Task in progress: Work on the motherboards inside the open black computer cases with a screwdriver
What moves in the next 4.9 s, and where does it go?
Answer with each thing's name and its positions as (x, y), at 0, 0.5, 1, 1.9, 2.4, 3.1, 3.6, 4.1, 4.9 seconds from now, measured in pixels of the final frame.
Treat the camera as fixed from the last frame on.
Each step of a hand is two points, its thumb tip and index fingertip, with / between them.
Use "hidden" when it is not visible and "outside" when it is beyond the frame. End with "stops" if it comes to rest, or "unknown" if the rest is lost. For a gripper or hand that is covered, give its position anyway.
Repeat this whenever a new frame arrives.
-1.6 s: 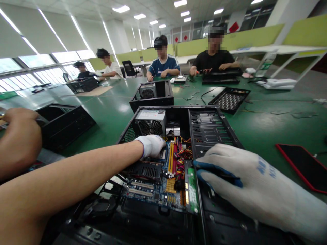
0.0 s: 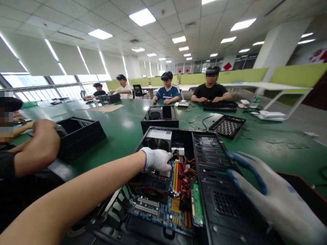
black computer case with blue motherboard: (176, 191) (174, 182) (106, 162) (86, 147) (80, 141) stops
black computer case with dark motherboard and graphics card: (161, 118) (161, 118) (161, 118) (161, 118) (155, 123) (157, 145) (171, 186) (179, 196) (183, 208)
black CPU fan with blue label: hidden hidden hidden hidden hidden hidden (157, 173) (157, 173) (171, 173)
left hand: (171, 169)/(170, 161) (145, 197)/(144, 201) (109, 204)/(112, 209) (91, 152)/(87, 159) (102, 169)/(100, 173) (116, 185)/(121, 174) (145, 189)/(153, 174) (163, 215)/(166, 207) (163, 214)/(165, 210)
right hand: (232, 171)/(231, 155) (226, 177)/(224, 163) (142, 159)/(152, 145) (108, 148)/(118, 138) (156, 126)/(159, 121) (161, 154)/(167, 150) outside/(189, 232) unknown

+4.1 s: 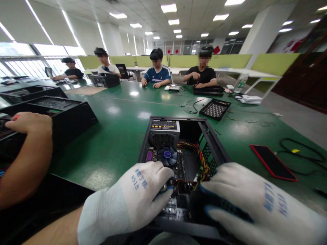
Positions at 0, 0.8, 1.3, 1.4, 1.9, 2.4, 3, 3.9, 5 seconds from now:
black computer case with dark motherboard and graphics card: (184, 170) (187, 180) (188, 178) (188, 178) (190, 176) (185, 178) stops
black CPU fan with blue label: (167, 155) (170, 152) (187, 142) (186, 141) (190, 140) stops
left hand: (169, 188)/(172, 181) (169, 187)/(170, 184) (169, 188)/(170, 185) (169, 188)/(170, 185) (168, 186)/(173, 180) (169, 161)/(171, 149) (166, 164)/(169, 154) stops

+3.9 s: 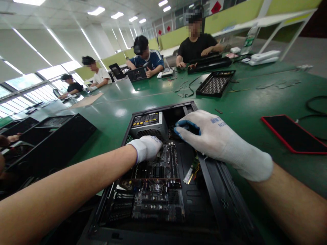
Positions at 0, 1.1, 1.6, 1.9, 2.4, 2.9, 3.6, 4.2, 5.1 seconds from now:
black computer case with dark motherboard and graphics card: (166, 174) (166, 174) (166, 174) (166, 174) (166, 174) (166, 174) (166, 174) (166, 174) (161, 178)
left hand: (157, 156)/(160, 148) (157, 157)/(160, 150) (159, 160)/(159, 150) (158, 160)/(161, 150) (157, 164)/(159, 153) (159, 160)/(160, 150) (157, 159)/(159, 149) (158, 162)/(160, 151) (165, 152)/(164, 145)
right hand: (176, 128)/(178, 127) (176, 129)/(178, 128) (177, 129)/(179, 128) (177, 129)/(178, 128) (176, 129)/(178, 129) (176, 128)/(180, 129) (177, 129)/(180, 131) (177, 129)/(180, 131) (194, 138)/(199, 112)

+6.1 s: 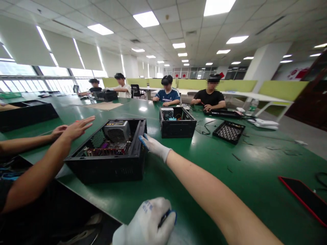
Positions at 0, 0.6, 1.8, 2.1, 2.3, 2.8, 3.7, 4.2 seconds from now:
black computer case with dark motherboard and graphics card: (111, 151) (82, 137) stops
black computer case with green motherboard: (177, 122) (174, 122) (201, 179) (203, 190) (206, 196) (210, 203) (210, 198) (216, 199)
turquoise CPU fan: (172, 118) (172, 118) (172, 118) (172, 118) (172, 118) (184, 177) (205, 159) (204, 158)
left hand: (169, 211)/(168, 213) (157, 205)/(158, 200) (198, 208)/(192, 214) (204, 244)/(196, 243) (205, 239)/(198, 238) (207, 237)/(198, 240) (204, 234)/(199, 241) (203, 230)/(205, 232)
right hand: (138, 141)/(140, 136) (180, 125)/(182, 121) (231, 238)/(223, 220) unknown

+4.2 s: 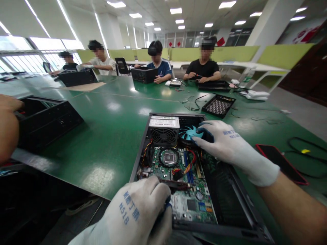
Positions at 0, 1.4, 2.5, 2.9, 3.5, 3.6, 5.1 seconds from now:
black computer case with green motherboard: (184, 174) (178, 176) (178, 176) (178, 176) (178, 176) (178, 176) hidden
turquoise CPU fan: (192, 134) (199, 134) (196, 135) (196, 135) (196, 133) (196, 133) (102, 113)
left hand: (165, 203)/(168, 204) (170, 161)/(173, 152) (171, 162)/(172, 154) (172, 164)/(172, 153) (175, 166)/(175, 151) (179, 162)/(177, 150) (131, 165)/(134, 166)
right hand: (192, 137)/(197, 132) (199, 139)/(200, 136) (200, 138)/(201, 137) (200, 138)/(201, 137) (203, 135)/(202, 132) (207, 132)/(205, 126) unknown

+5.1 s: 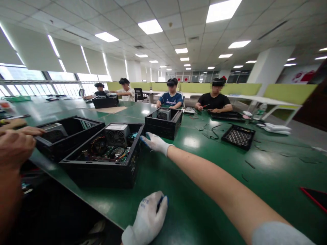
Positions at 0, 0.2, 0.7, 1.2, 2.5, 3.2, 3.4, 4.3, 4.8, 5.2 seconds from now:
black computer case with dark motherboard: (164, 122) (160, 121) (159, 122) (169, 136) (254, 226) (262, 240) (260, 238) (254, 231) (255, 232) (230, 227)
black CPU fan with green label: hidden hidden hidden hidden (221, 193) (203, 187) (208, 187) (228, 173) (238, 175) (237, 176)
left hand: (165, 196)/(166, 197) (165, 199)/(165, 206) (166, 201)/(165, 204) (165, 199)/(165, 205) outside outside outside outside outside (218, 202)/(213, 188)

